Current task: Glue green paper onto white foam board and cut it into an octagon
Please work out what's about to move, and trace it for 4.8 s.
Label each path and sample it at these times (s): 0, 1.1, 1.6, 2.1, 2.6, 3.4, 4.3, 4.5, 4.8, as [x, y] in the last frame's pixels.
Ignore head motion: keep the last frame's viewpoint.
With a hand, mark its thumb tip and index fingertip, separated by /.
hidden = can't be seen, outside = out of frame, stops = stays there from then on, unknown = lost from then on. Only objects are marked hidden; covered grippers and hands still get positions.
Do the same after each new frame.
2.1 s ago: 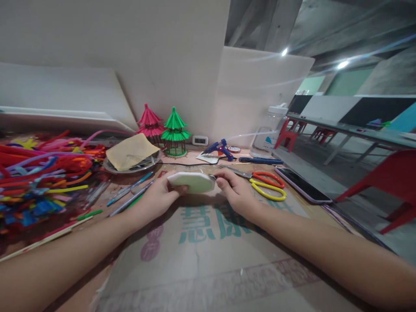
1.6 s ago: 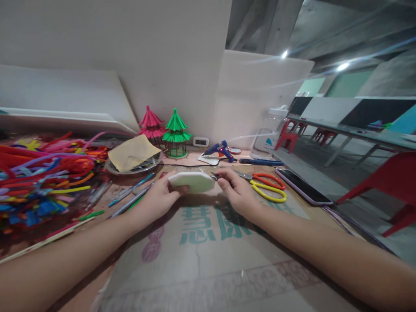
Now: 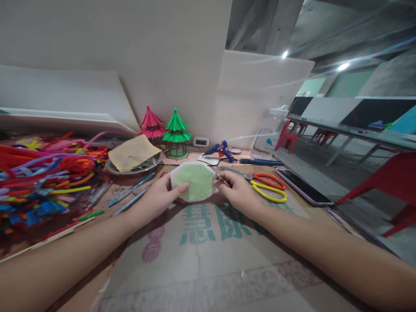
green and white foam octagon: [194, 181] [197, 178] [191, 172] [192, 173] [193, 174] [193, 174] [196, 176] [194, 174] [192, 173]
left hand: [192, 182]/[190, 176] [195, 189]/[193, 183] [188, 178]/[186, 171] stops
right hand: [213, 182]/[214, 184] [209, 183]/[212, 186] [221, 172]/[212, 184] stops

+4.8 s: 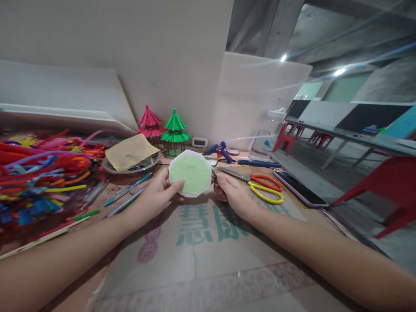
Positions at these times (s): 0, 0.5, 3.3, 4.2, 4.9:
small pink thread snips: [216, 176] [216, 175] hidden [214, 201] [218, 203]

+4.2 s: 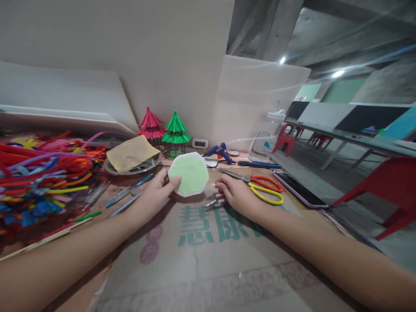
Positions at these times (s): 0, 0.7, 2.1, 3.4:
small pink thread snips: [214, 202] [220, 204] [216, 178] [215, 180]
right hand: [217, 183]/[216, 189] [268, 238]/[249, 236] [216, 178]/[209, 187] [214, 180]/[219, 193]

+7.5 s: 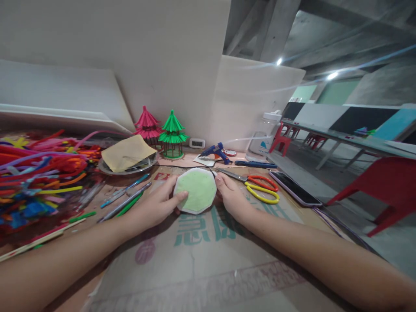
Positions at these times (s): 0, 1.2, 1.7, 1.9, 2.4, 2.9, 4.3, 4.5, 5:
green and white foam octagon: hidden [185, 176] [185, 178] [185, 179] [187, 186] [191, 188] [186, 182] stops
small pink thread snips: hidden [240, 205] [243, 199] [314, 252] [219, 176] [213, 182] [214, 174] [214, 174] [211, 177]

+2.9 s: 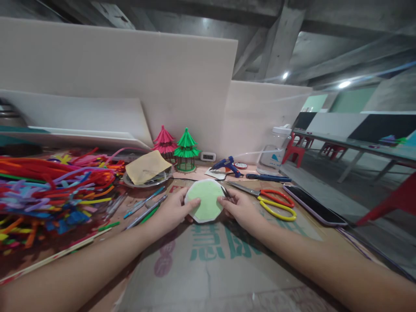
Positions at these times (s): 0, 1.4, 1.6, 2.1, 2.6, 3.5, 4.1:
green and white foam octagon: [205, 201] [201, 195] [201, 194] [202, 196] stops
left hand: [204, 199]/[200, 198] [203, 196]/[196, 188] stops
right hand: [214, 198]/[219, 202] [229, 185]/[221, 193] [230, 184]/[221, 193] [227, 188]/[224, 200] [227, 188]/[229, 203] [226, 188]/[227, 202] [221, 191]/[226, 203]

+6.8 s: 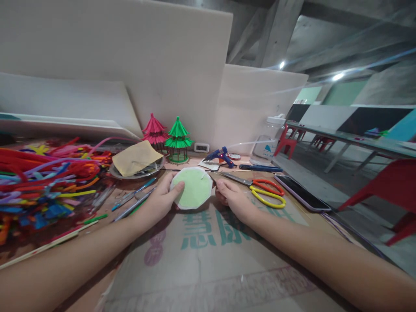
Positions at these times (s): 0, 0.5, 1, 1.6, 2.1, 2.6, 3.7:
small pink thread snips: [215, 183] [228, 180] [228, 180] [222, 181] [218, 183] stops
left hand: [188, 181]/[187, 178] [193, 187]/[192, 183] [189, 182]/[187, 180] [195, 190]/[191, 184] [193, 186]/[188, 177] [194, 186]/[187, 180] [196, 191]/[191, 184]
right hand: [215, 180]/[217, 192] [215, 180]/[218, 185] [236, 179]/[224, 198] [215, 183]/[216, 191] [220, 181]/[217, 194] [219, 180]/[214, 193] [218, 182]/[221, 196]

